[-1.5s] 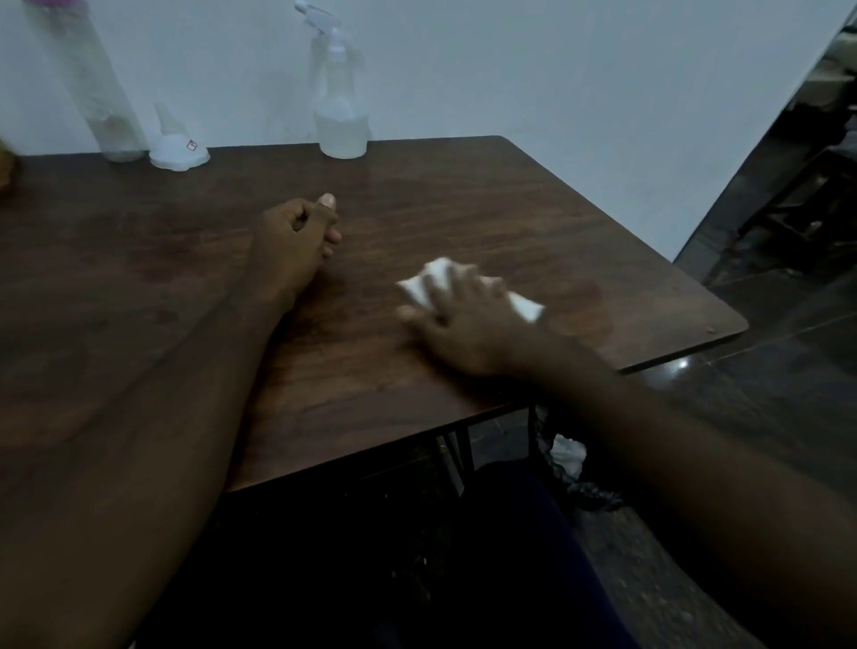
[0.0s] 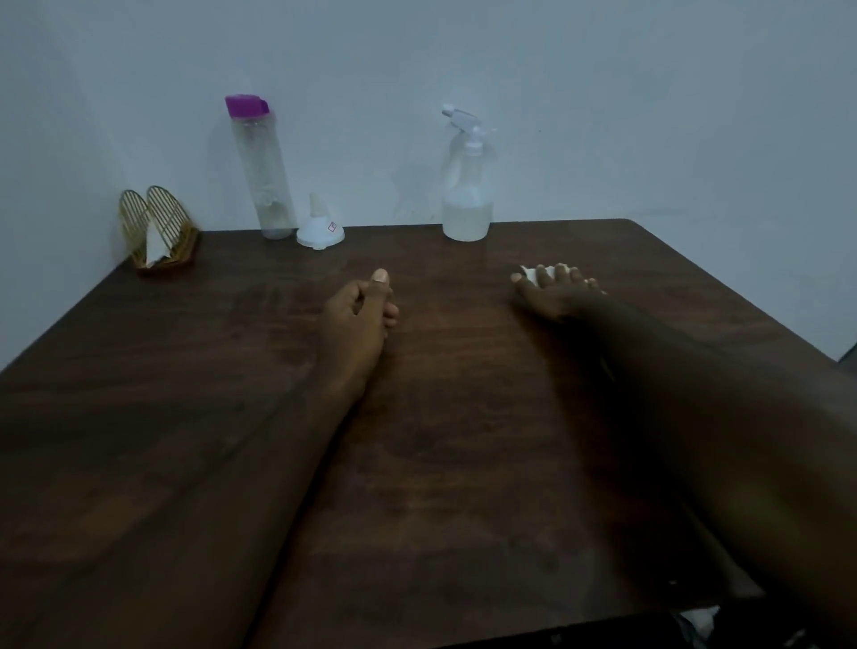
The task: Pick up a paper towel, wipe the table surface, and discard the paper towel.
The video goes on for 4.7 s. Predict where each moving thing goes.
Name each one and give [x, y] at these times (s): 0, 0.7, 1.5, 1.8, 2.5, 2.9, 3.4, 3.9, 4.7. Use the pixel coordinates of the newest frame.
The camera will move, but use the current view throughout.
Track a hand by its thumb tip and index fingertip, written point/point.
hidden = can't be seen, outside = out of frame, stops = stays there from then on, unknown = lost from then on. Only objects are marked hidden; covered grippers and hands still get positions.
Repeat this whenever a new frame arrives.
white paper towel: [549, 276] [482, 260] [416, 238] [354, 258] [527, 235] [454, 279] [560, 339] [522, 442] [639, 325]
left hand: [381, 268]/[394, 294] [366, 270]/[364, 312] [362, 276]/[368, 313] [356, 271]/[368, 303] [377, 274]/[384, 307] [363, 263]/[369, 299] [370, 283]/[381, 326] [412, 310]/[406, 345] [400, 311]/[406, 324]
right hand: [512, 276]/[541, 265] [435, 259]/[445, 253] [369, 241]/[395, 232] [329, 271]/[329, 252] [498, 243]/[510, 233] [400, 290]/[407, 270] [515, 350]/[507, 323] [483, 490]/[463, 426] [573, 326]/[585, 304]

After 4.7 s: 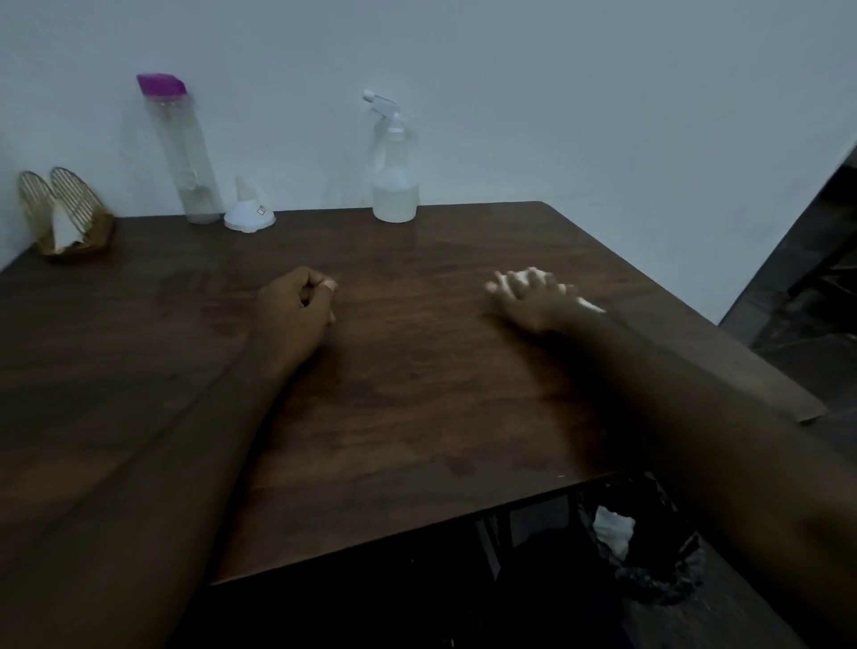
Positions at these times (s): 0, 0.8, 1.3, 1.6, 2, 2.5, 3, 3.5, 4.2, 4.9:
white paper towel: [542, 286] [205, 307] [282, 260] [312, 364] [633, 345] [495, 382] [570, 446] [570, 568] [731, 561] [720, 562]
left hand: [329, 280]/[336, 292] [79, 291]/[107, 288] [109, 290]/[133, 301] [150, 288]/[176, 305] [311, 312]/[305, 347] [315, 322]/[304, 355] [414, 342]/[400, 379] [566, 477]/[557, 468] [720, 509]/[702, 524] [681, 536]/[671, 501]
right hand: [488, 290]/[500, 273] [141, 345]/[138, 318] [242, 276]/[260, 260] [273, 407]/[260, 370] [578, 361]/[570, 325] [456, 413]/[438, 373] [516, 537]/[499, 422] [568, 518]/[528, 494] [770, 539]/[725, 555] [752, 566]/[756, 568]

